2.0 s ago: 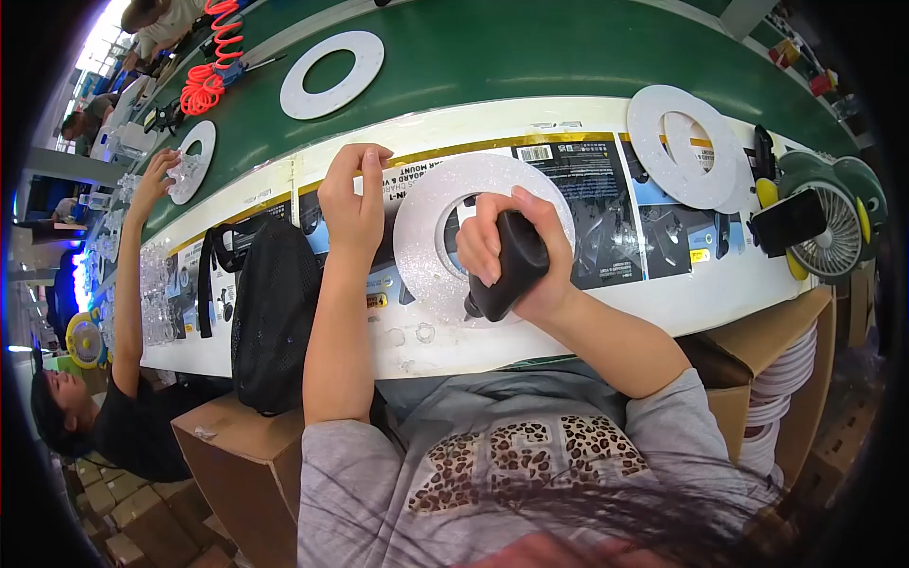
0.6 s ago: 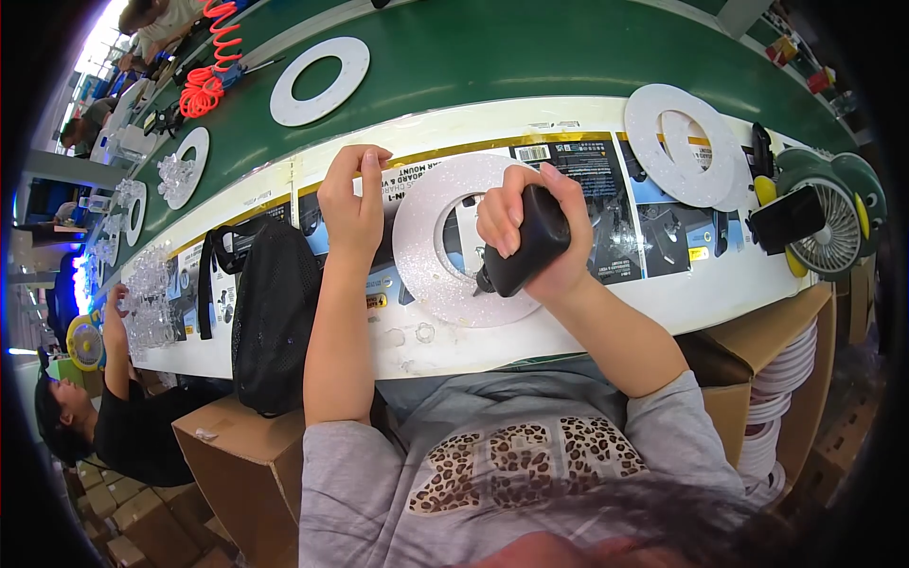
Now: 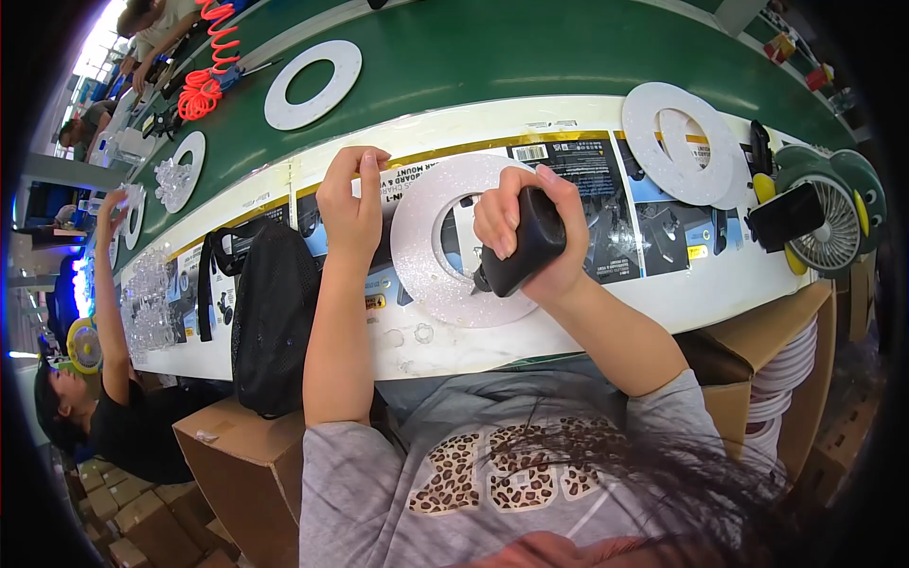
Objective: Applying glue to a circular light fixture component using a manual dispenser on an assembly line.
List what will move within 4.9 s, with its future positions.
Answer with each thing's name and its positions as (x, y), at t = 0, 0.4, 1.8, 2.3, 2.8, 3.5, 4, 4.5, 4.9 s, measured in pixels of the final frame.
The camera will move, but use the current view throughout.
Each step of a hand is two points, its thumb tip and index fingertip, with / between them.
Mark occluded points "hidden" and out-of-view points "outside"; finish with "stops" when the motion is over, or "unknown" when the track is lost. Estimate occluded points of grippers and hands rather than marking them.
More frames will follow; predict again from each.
black glue bottle: (523, 244) (522, 246) (538, 245) (539, 243) (573, 223) (564, 224) (559, 224) (609, 229) (617, 294)
right hand: (550, 166)/(524, 223) (547, 167)/(520, 226) (537, 167)/(520, 232) (542, 164)/(522, 228) (587, 141)/(560, 204) unknown

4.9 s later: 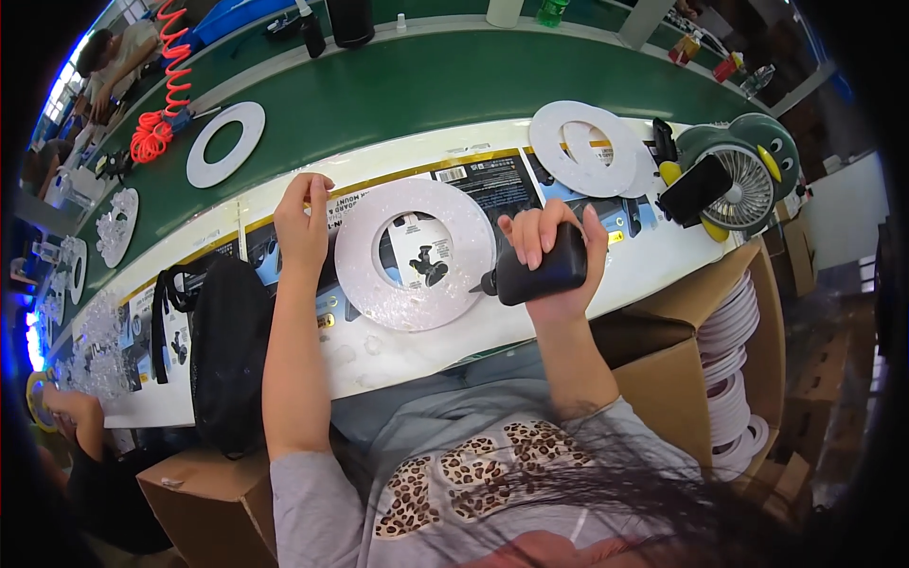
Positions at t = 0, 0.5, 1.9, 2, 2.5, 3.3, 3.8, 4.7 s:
black glue bottle: (540, 267) (526, 288) (563, 233) (567, 232) (550, 215) (533, 252) stops
right hand: (592, 206)/(556, 248) (575, 232)/(544, 276) (607, 194)/(575, 208) (605, 199)/(577, 208) (578, 201)/(559, 186) (510, 273)/(518, 225) unknown

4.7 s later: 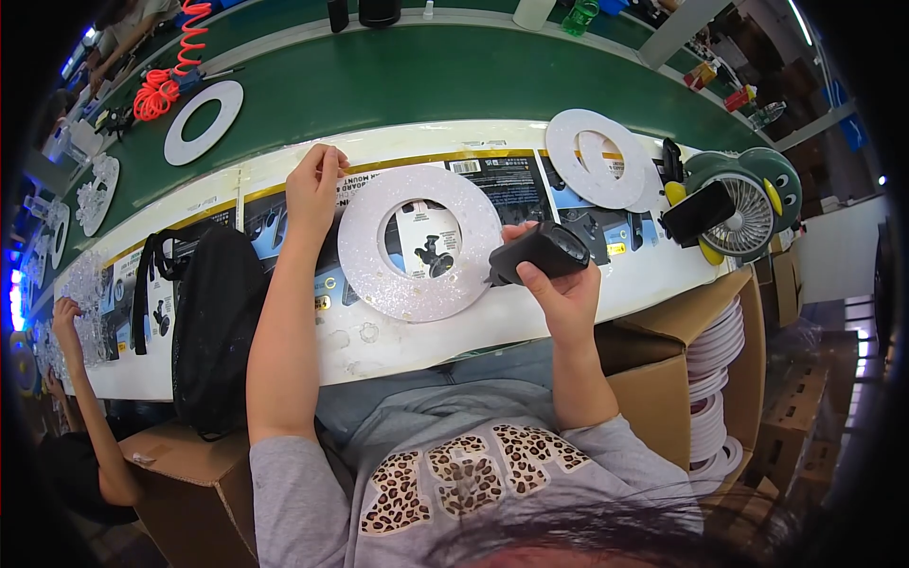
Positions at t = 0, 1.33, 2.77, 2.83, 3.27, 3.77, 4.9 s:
black glue bottle: (540, 254) (537, 259) (568, 247) (567, 246) (558, 248) (570, 233) (570, 206)
right hand: (516, 269)/(526, 227) (511, 273)/(540, 241) (551, 248)/(556, 238) (553, 246)/(557, 238) (544, 245)/(547, 239) (561, 228)/(563, 221) (569, 195)/(570, 183)

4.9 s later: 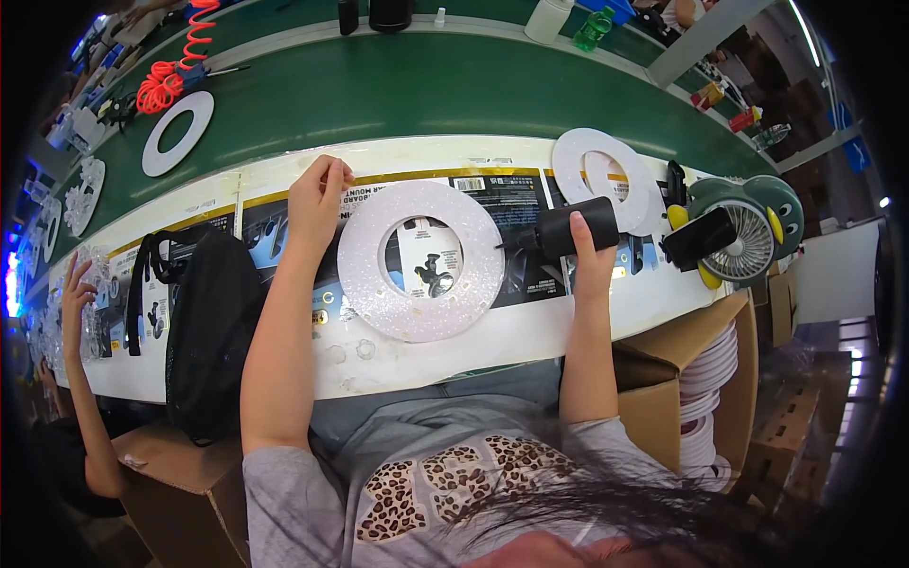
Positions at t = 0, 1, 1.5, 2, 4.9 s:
black glue bottle: (574, 229) (572, 223) (569, 223) (576, 224) (551, 237)
right hand: (573, 219)/(574, 205) (577, 210)/(578, 204) (573, 210)/(571, 206) (580, 211)/(577, 203) (549, 229)/(550, 222)

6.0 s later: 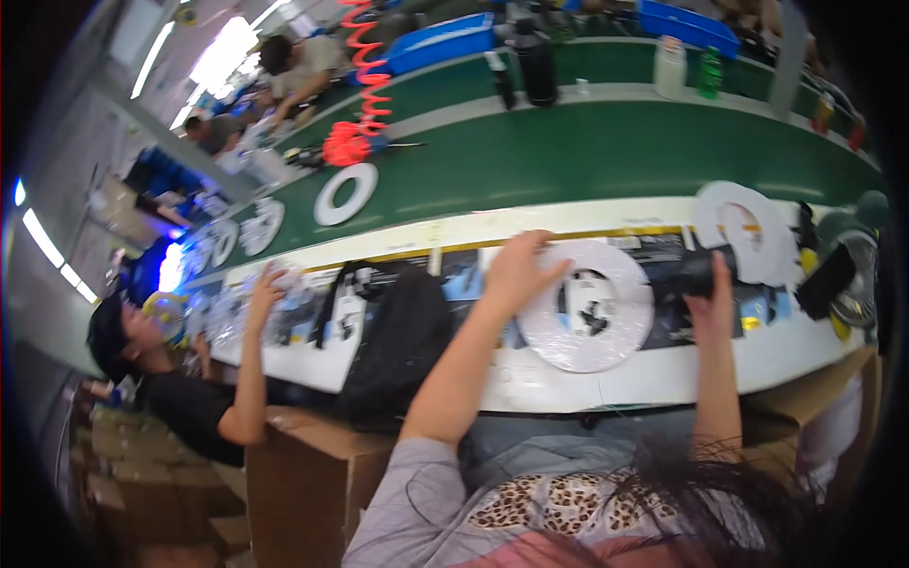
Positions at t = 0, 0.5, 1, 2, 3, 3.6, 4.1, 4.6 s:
black glue bottle: (699, 274) (727, 263) (727, 264) (725, 267) (726, 269) (679, 288) (666, 312) (659, 314)
white glittery ring: (585, 304) (581, 303) (580, 304) (541, 180) (538, 159) stops
left hand: (563, 265)/(548, 238) (564, 273)/(548, 247) (555, 258)/(544, 245) (480, 210)/(490, 208) (501, 221)/(512, 217) stops
right hand: (717, 257)/(704, 255) (739, 252)/(726, 277) (739, 255)/(726, 281) (741, 253)/(726, 285) (743, 255)/(728, 286) (675, 283)/(678, 270) (647, 313)/(656, 315) (639, 320)/(651, 317)

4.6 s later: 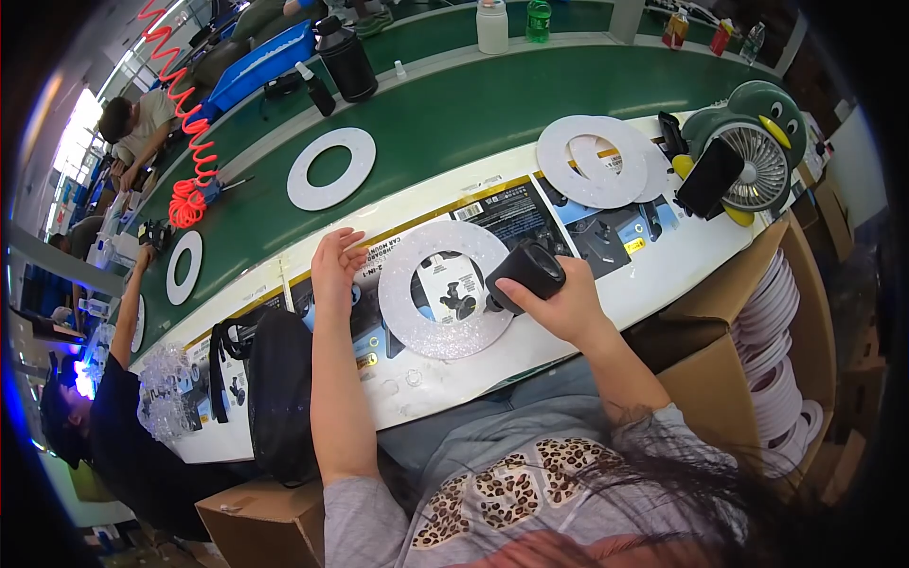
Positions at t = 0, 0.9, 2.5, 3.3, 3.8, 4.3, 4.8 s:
black glue bottle: (525, 275) (524, 277) (550, 280) (571, 258) stops
right hand: (504, 289)/(518, 281) (501, 289)/(515, 286) (529, 292)/(543, 289) (551, 265)/(564, 271) (548, 263)/(558, 270) stops

